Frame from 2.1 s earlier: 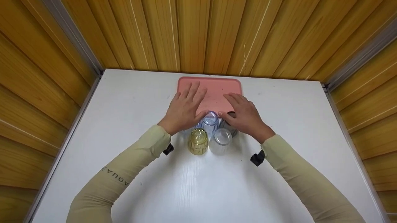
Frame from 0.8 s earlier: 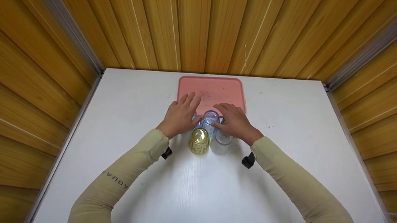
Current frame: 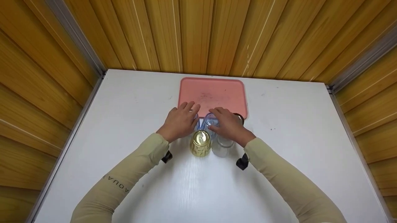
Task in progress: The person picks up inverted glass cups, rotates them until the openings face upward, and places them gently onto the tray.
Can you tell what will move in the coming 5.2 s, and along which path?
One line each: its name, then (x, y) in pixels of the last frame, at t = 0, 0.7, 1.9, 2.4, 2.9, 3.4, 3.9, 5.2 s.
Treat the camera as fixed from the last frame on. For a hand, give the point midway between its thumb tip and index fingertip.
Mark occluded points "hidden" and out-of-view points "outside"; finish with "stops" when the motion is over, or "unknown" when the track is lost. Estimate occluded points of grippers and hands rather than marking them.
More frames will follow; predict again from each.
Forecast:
blue-tinted glass cup: (210, 124) (209, 124) (213, 121) (215, 119) (217, 115) (216, 112) (215, 111) (213, 111)
left hand: (202, 114) (201, 117) (205, 118) (207, 118) (210, 118) (214, 117) stops
right hand: (211, 121) (209, 122) (213, 116) (216, 113) (220, 108) (220, 104) (220, 104) (216, 107)

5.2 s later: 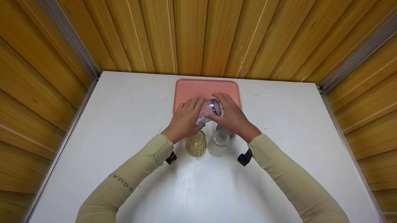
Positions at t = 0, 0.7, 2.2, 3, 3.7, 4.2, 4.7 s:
left hand: (208, 114) (208, 115) (209, 116) (211, 114) (207, 104) stops
right hand: (211, 106) (210, 110) (209, 114) (211, 114) stops

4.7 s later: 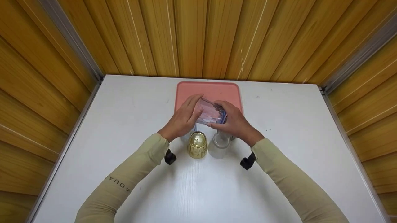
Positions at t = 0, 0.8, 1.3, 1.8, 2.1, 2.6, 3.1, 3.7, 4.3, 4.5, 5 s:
left hand: (207, 103) (209, 104) (212, 107) (218, 109) (219, 109) (220, 112) (217, 115) (217, 118) (213, 115) (213, 114) (212, 112)
right hand: (214, 116) (214, 117) (214, 117) (214, 117) (214, 117) (214, 118) (214, 118) (216, 119) (222, 120) (225, 120) (228, 121)

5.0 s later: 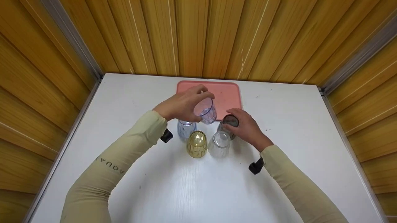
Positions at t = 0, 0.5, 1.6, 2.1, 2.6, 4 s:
blue-tinted glass cup: (205, 110) (205, 108) (200, 103) (198, 100) (196, 99) (192, 101)
left hand: (212, 112) (211, 108) (208, 104) (207, 102) (205, 101) (200, 102)

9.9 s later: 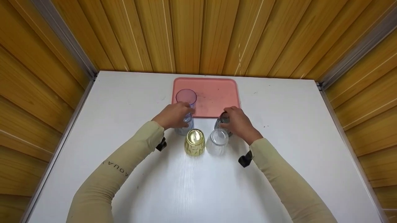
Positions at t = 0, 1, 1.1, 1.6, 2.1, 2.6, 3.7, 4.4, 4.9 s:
blue-tinted glass cup: (184, 123) (185, 123) (186, 122) (190, 120) (193, 119) (195, 117) (202, 115) stops
left hand: (194, 122) (195, 123) (196, 122) (199, 120) (201, 118) (203, 115) (207, 113) stops
right hand: (225, 121) (220, 117) (219, 116) (216, 116) (212, 117) (210, 117) (207, 117) stops

